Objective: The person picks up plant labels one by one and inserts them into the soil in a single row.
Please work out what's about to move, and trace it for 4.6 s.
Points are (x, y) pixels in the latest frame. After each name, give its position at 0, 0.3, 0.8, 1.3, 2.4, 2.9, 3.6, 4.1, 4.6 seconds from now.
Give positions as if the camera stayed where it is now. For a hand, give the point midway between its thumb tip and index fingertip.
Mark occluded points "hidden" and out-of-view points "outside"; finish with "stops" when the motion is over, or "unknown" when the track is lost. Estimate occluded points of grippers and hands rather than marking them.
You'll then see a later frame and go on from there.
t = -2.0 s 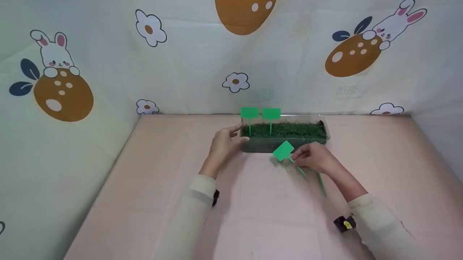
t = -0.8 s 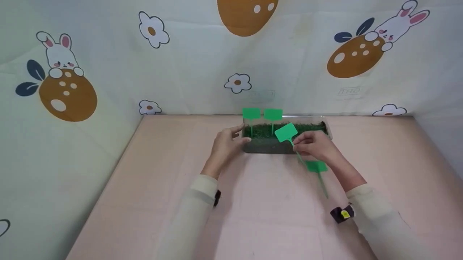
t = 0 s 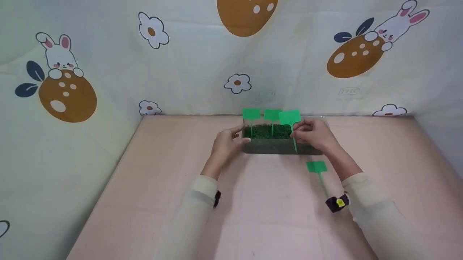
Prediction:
green T-shaped plant label: (290, 118) (292, 114) (292, 110) (295, 108) (294, 113) stops
right hand: (290, 134) (290, 130) (291, 126) (290, 120) (288, 122) (289, 124) stops

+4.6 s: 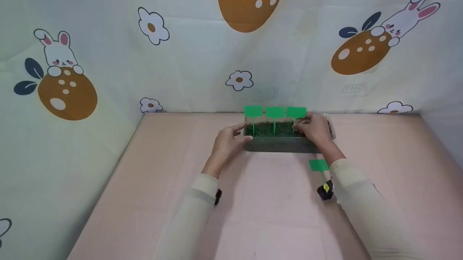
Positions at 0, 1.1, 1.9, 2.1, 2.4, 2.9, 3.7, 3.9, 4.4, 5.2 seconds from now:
right hand: (292, 125) (296, 127) (304, 122) (304, 121) (306, 122) (309, 121) (314, 123) (315, 125) (315, 128) (319, 135)

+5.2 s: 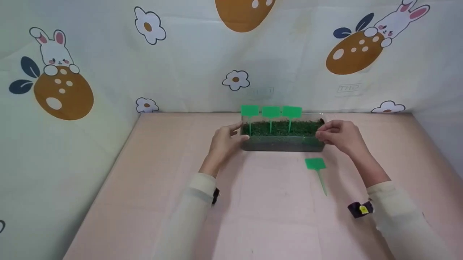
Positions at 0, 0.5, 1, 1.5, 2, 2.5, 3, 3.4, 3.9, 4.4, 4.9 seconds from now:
right hand: (314, 134) (316, 139) (319, 144) (318, 151) (319, 158) (320, 168) (318, 178) (319, 180) (321, 179) (318, 176) (319, 173)

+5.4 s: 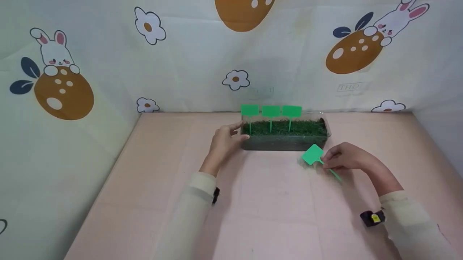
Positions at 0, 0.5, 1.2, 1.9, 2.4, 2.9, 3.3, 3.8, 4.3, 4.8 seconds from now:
green T-shaped plant label: (313, 155) (311, 151) (310, 134) (313, 114) (317, 105) (319, 106) (315, 108) (312, 112) stops
right hand: (320, 168) (320, 162) (315, 147) (315, 128) (315, 119) (312, 115) (308, 117) (307, 122) stops

